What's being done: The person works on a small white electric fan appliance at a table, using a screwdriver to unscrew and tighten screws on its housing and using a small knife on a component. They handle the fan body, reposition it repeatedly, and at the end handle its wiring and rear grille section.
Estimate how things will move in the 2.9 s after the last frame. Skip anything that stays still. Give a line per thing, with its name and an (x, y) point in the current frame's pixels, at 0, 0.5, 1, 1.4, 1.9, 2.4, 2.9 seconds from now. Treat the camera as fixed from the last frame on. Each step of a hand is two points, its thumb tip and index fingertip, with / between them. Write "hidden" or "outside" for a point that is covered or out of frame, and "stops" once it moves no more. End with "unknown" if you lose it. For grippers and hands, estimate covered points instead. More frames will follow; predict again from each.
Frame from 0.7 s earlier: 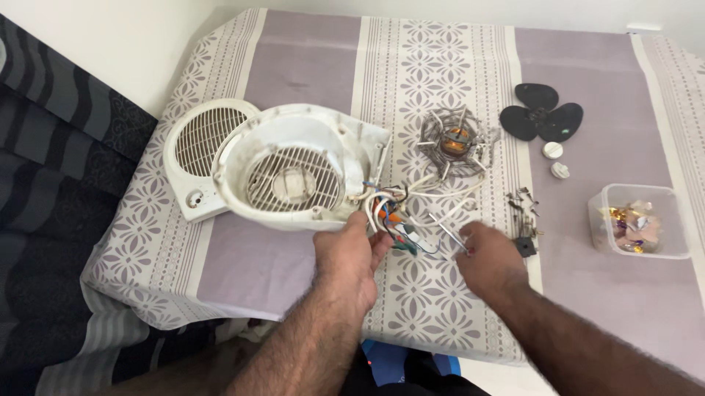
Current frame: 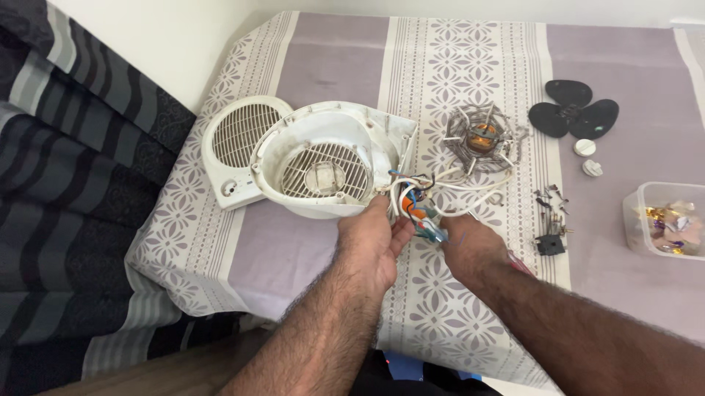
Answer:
white fan housing with rear grille and wires: (333, 163) (333, 162) (351, 189) (353, 201) stops
orange-handled knife: (422, 219) (524, 271) (618, 264) stops
left hand: (383, 195)/(390, 201) (392, 201)/(397, 204) (413, 220)/(421, 228) (397, 226)/(433, 248) (419, 244)/(420, 255) (411, 225)/(403, 225) (406, 247)/(406, 214)
right hand: (444, 245)/(446, 230) (562, 305)/(561, 301) (616, 299)/(635, 285) (496, 259)/(499, 255) (517, 181)/(462, 208) (499, 212)/(497, 226) (413, 231)/(417, 199)

